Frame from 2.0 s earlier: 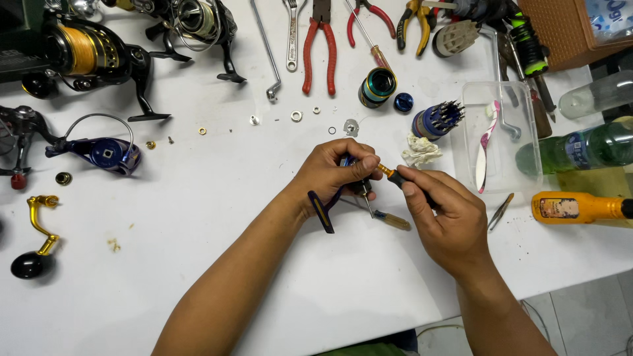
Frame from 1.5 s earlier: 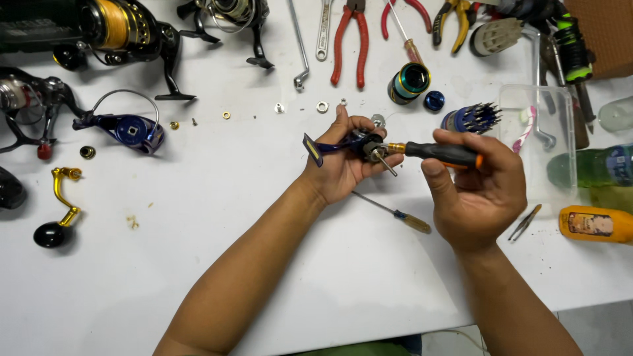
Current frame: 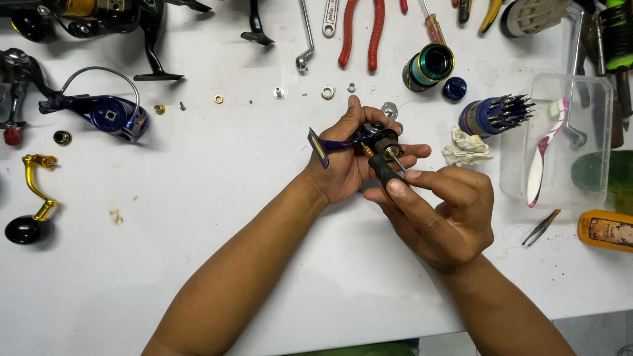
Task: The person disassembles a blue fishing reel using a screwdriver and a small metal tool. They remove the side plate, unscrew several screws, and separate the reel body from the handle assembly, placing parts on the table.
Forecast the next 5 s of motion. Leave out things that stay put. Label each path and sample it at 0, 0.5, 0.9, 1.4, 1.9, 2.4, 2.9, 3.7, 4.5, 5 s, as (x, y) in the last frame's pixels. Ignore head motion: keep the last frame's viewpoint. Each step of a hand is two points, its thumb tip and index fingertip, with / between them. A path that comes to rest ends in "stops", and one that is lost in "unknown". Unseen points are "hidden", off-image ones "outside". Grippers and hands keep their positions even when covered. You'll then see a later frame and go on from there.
black and orange screwdriver: (382, 170) (381, 169) (380, 167) (384, 171) (386, 172) (385, 170) (382, 177) (380, 184) stops
right hand: (372, 188)/(396, 186) (382, 178)/(396, 171) (381, 183)/(383, 172) (377, 192)/(393, 184) (385, 189)/(407, 183) (392, 189)/(403, 181) (376, 195)/(382, 201) (374, 211)/(384, 207) (364, 205)/(377, 213) (365, 200)/(375, 214)

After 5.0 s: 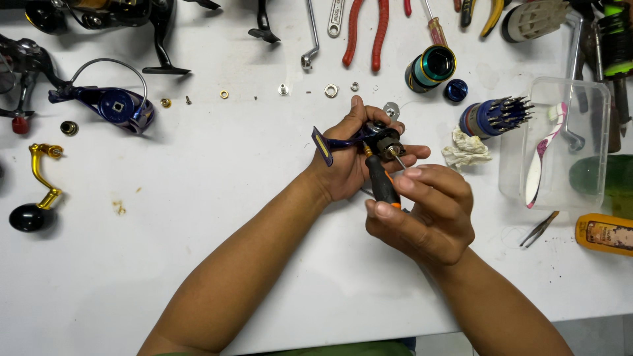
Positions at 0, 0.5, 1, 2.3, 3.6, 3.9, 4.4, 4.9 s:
blue fishing reel body: (375, 136) (374, 136) (374, 137) (374, 134) (344, 142) (320, 139) (322, 144) (324, 145)
black and orange screwdriver: (381, 179) (379, 174) (379, 175) (391, 172) (358, 229) (322, 225) (318, 236) (325, 234)
left hand: (356, 96)/(389, 119) (355, 92)/(387, 119) (356, 93)/(388, 120) (354, 91)/(391, 117) (326, 108)/(363, 124) (297, 107)/(335, 121) (296, 111)/(339, 125) (296, 111)/(343, 127)
right hand: (365, 193)/(375, 206) (372, 200)/(385, 202) (374, 203)/(381, 206) (382, 185)/(393, 195) (361, 233)/(367, 236) (330, 226)/(330, 236) (315, 243)/(316, 256) (329, 239)/(332, 251)

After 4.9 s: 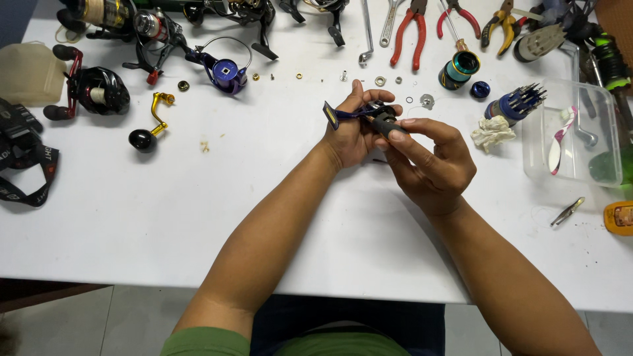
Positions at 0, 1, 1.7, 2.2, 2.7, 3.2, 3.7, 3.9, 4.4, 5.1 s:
black and orange screwdriver: (387, 128) (403, 128) (389, 129) (383, 128) (382, 131) (387, 130) (384, 128) (389, 134) (384, 130) (379, 137)
right hand: (386, 142)/(393, 133) (402, 139)/(420, 124) (388, 142)/(398, 130) (389, 138)/(390, 131) (378, 152)/(387, 136) (389, 143)/(396, 131) (391, 141)/(390, 135) (386, 144)/(388, 142) (385, 142)/(389, 134) (378, 147)/(380, 145)

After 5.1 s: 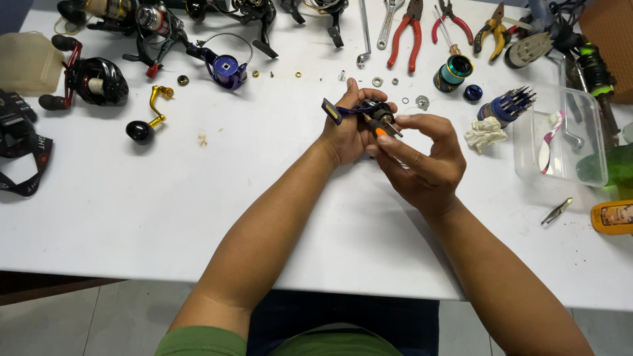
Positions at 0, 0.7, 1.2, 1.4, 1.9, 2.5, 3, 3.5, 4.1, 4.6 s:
blue fishing reel body: (370, 110) (353, 103) (348, 100) (354, 103) (378, 130) (383, 140) (406, 118) (393, 121) stops
black and orange screwdriver: (379, 131) (444, 98) (394, 138) (386, 144) hidden hidden (399, 151) stops
dark curved reel cover piece: hidden hidden hidden hidden hidden hidden hidden (416, 123) (414, 115) (416, 104)
left hand: (347, 78)/(384, 96) (331, 72)/(365, 87) (323, 65)/(359, 81) (327, 65)/(365, 82) (374, 81)/(417, 95) (378, 88)/(409, 99) (377, 102)/(406, 113) (400, 126)/(397, 128) (399, 125)/(397, 119) (400, 123)/(402, 110)
right hand: (377, 141)/(380, 137) (447, 110)/(471, 94) (400, 152)/(409, 143) (386, 158)/(397, 145) (396, 143)/(396, 113) (387, 159)/(390, 122) (397, 137)/(421, 109) (403, 139)/(414, 113) (408, 130)/(420, 111) (422, 122)/(428, 106)

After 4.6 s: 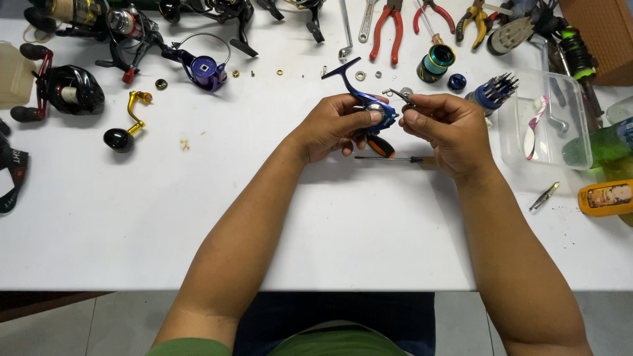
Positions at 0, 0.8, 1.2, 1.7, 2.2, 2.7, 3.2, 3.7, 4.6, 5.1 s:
blue fishing reel body: (377, 114) (363, 103) (365, 106) (369, 109) (379, 115) (380, 115) (377, 113) (387, 108) (390, 107) (478, 68)
dark curved reel cover piece: (400, 97) (463, 70) (439, 107) (441, 121) stops
left hand: (383, 118)/(386, 104) (371, 106)/(374, 92) (373, 108)/(373, 95) (377, 130)/(378, 105) (377, 139)/(386, 105) (378, 136)/(384, 107) (371, 123)/(377, 100) (367, 99)/(391, 90) (325, 87)/(371, 102) (372, 118)/(381, 91)
right hand: (407, 115)/(412, 99) (466, 80)/(473, 74) (456, 115)/(451, 111) (455, 105)/(455, 100) (380, 128)/(391, 98) (382, 123)/(389, 100) (388, 118)/(390, 98) (396, 112)/(397, 93) (383, 114)/(398, 85) (477, 78)/(503, 53)

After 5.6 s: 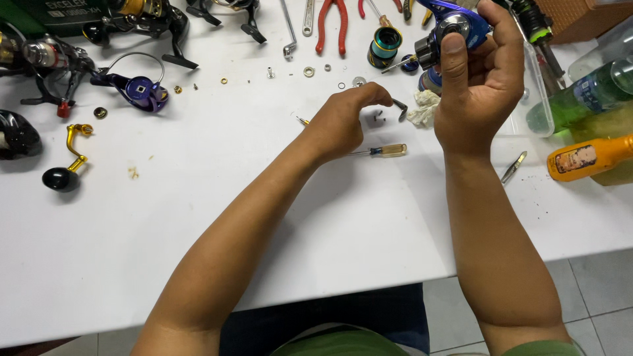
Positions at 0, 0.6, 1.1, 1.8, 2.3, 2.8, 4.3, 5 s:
blue fishing reel body: (453, 33) (453, 37) (459, 40) (467, 31) (437, 53) (425, 58) (398, 64) (450, 44)
tiny metal pin: hidden hidden (356, 121) (374, 84) (386, 93) (387, 96) hidden (378, 117)
left hand: (342, 125)/(389, 106) (358, 131)/(399, 125) (336, 106)/(362, 111) (373, 90)/(380, 77) (381, 99)/(382, 92) (380, 104)/(392, 89) (375, 81)/(379, 74) (359, 109)/(370, 119)
right hand: (454, 37)/(481, 10) (453, 35)/(469, 13) (462, 34)/(471, 32) (481, 26)/(486, 5) (459, 44)/(441, 24) (447, 50)/(426, 36) (413, 55)/(413, 51) (471, 36)/(470, 34)

